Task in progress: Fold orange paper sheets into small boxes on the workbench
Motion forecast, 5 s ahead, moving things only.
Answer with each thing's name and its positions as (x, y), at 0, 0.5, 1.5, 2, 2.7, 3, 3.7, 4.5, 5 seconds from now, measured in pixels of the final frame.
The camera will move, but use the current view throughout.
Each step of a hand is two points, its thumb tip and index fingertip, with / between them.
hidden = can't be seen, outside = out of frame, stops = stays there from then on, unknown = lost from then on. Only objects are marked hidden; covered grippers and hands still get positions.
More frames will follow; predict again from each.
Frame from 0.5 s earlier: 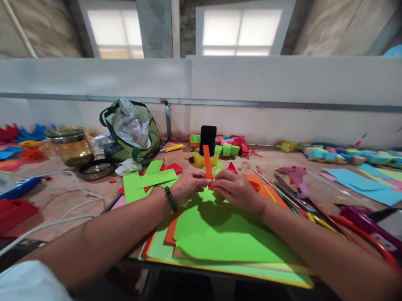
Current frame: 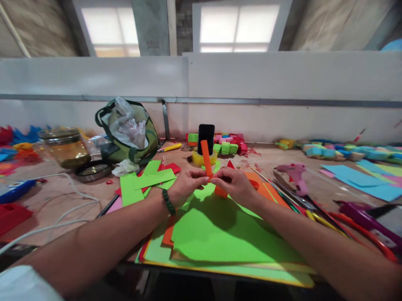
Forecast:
orange paper strip: (207, 160) (209, 159) (217, 159) (225, 162) (223, 168) (228, 171) (217, 201) (212, 197) (213, 155)
left hand: (215, 181)/(213, 179) (215, 182)/(214, 179) (221, 184)/(214, 190) (221, 185)/(219, 190) (219, 192)/(221, 201) (217, 188)/(218, 198) (215, 182)/(220, 187) (221, 186)/(223, 198) (203, 166)/(209, 163)
right hand: (209, 179)/(214, 183) (212, 176)/(219, 182) (214, 177)/(222, 185) (223, 181)/(216, 176) (214, 184)/(216, 189) (216, 183)/(215, 185) (222, 187)/(212, 184) (217, 180)/(222, 187) (226, 162)/(226, 167)

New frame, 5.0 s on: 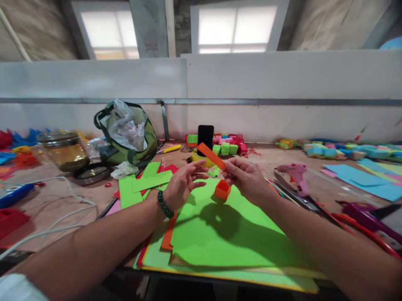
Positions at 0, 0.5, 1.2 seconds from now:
orange paper strip: (212, 156) (223, 172) (225, 196)
left hand: (202, 167)/(208, 164) (215, 190)/(216, 199) (214, 180)/(210, 198)
right hand: (225, 164)/(226, 169) (213, 181)/(216, 187) (222, 193)/(211, 188)

